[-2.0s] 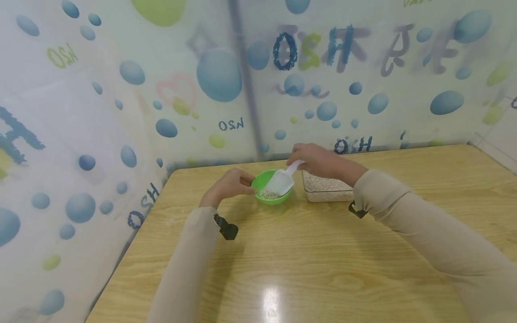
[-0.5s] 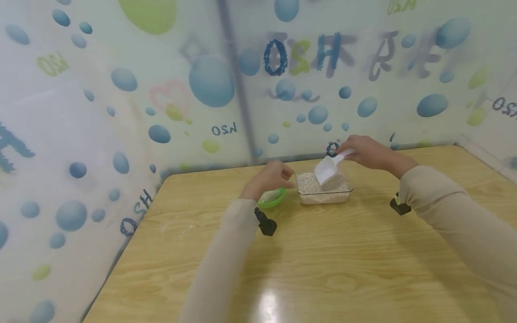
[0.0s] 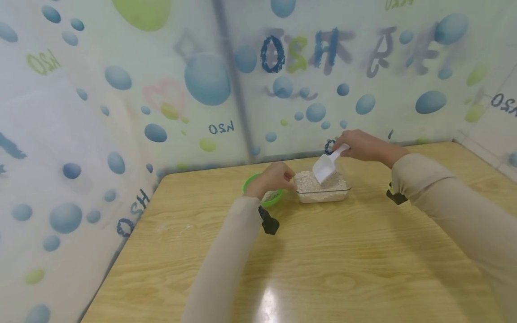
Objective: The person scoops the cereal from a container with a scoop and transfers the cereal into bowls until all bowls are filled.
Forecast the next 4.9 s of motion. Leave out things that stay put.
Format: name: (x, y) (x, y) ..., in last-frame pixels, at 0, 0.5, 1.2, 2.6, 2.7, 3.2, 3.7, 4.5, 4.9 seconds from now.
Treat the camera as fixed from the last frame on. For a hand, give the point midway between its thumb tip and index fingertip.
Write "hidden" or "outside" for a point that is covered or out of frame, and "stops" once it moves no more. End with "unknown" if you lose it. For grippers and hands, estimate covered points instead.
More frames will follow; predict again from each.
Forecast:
white plastic scoop: (327, 165) (325, 167) (321, 172) (324, 173) (324, 172) (329, 164) (323, 159) (300, 163) (290, 167)
left hand: (285, 183) (286, 183) (286, 183) (285, 184) (286, 184) (290, 186) (283, 177) (251, 180) (243, 183)
right hand: (333, 153) (331, 155) (327, 165) (336, 167) (337, 166) (344, 160) (340, 155) (318, 158) (306, 162)

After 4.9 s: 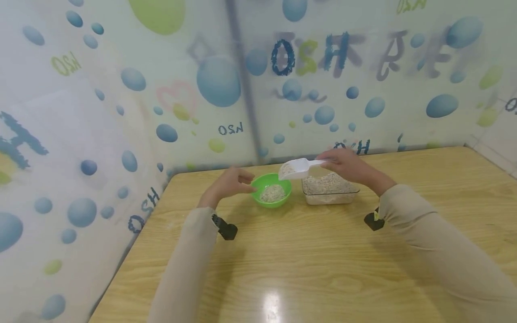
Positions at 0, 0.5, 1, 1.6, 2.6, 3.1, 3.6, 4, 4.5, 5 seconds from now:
white plastic scoop: (299, 168) (288, 173) (279, 179) (273, 181) (280, 182) (284, 182) (289, 177) (297, 169) (323, 164) (339, 171)
left hand: (251, 184) (251, 188) (252, 190) (252, 190) (252, 190) (252, 190) (252, 190) (256, 184) (278, 180) (299, 181)
right hand: (315, 163) (303, 166) (290, 170) (282, 172) (291, 173) (292, 174) (297, 169) (307, 161) (333, 156) (348, 160)

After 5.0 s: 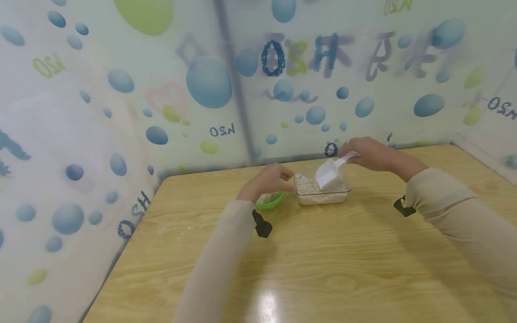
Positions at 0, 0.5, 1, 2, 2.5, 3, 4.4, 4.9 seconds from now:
white plastic scoop: (330, 170) (342, 169) (345, 168) (325, 177) (323, 179) (324, 178) (328, 166) (313, 163)
left hand: (291, 181) (292, 188) (290, 190) (290, 190) (287, 187) (294, 190) (291, 184) (275, 180)
right hand: (339, 160) (348, 157) (349, 157) (332, 172) (332, 174) (334, 172) (343, 162) (329, 159)

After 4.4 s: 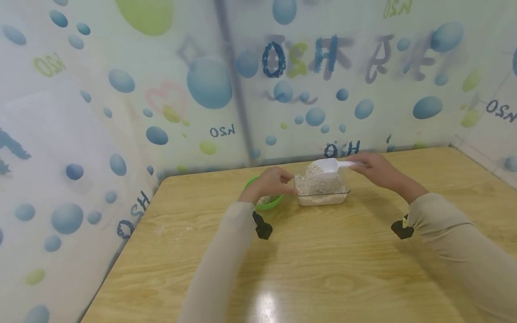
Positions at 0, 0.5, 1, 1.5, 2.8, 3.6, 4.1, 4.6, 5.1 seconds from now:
white plastic scoop: (328, 167) (313, 164) (297, 167) (292, 171) (285, 173) (274, 172) (275, 170) (280, 168) (295, 160)
left hand: (291, 184) (274, 180) (254, 181) (246, 186) (247, 191) (248, 191) (248, 191) (248, 190) (253, 183)
right hand: (343, 163) (328, 160) (313, 162) (306, 165) (295, 163) (280, 164) (279, 163) (285, 160) (304, 152)

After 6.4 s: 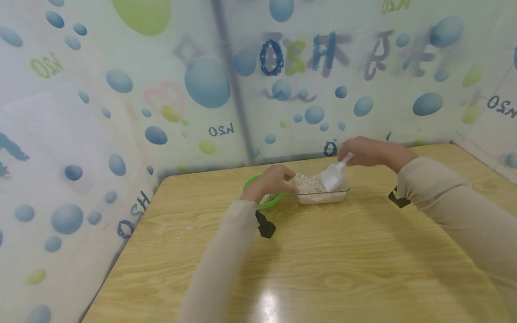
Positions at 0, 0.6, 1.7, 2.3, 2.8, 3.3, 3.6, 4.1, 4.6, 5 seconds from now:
white plastic scoop: (334, 174) (327, 177) (316, 180) (316, 178) (320, 176) (325, 174) (326, 174) (326, 169) (315, 166) (299, 168)
left hand: (292, 184) (293, 183) (293, 184) (293, 184) (293, 183) (293, 183) (293, 183) (285, 179) (268, 178) (253, 179)
right hand: (338, 163) (334, 169) (325, 175) (328, 173) (332, 171) (338, 170) (339, 170) (340, 165) (328, 163) (314, 164)

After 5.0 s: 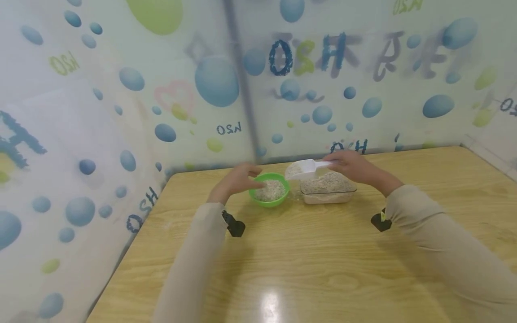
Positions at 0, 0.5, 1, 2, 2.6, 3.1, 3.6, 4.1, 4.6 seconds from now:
white plastic scoop: (306, 168) (291, 171) (280, 180) (270, 179) (272, 183) (280, 183) (287, 176) (295, 171) (316, 165)
left hand: (260, 178) (251, 186) (252, 190) (253, 191) (253, 190) (252, 190) (252, 189) (254, 184) (274, 179)
right hand: (321, 164) (305, 166) (292, 173) (276, 171) (279, 174) (286, 175) (294, 169) (304, 163) (326, 157)

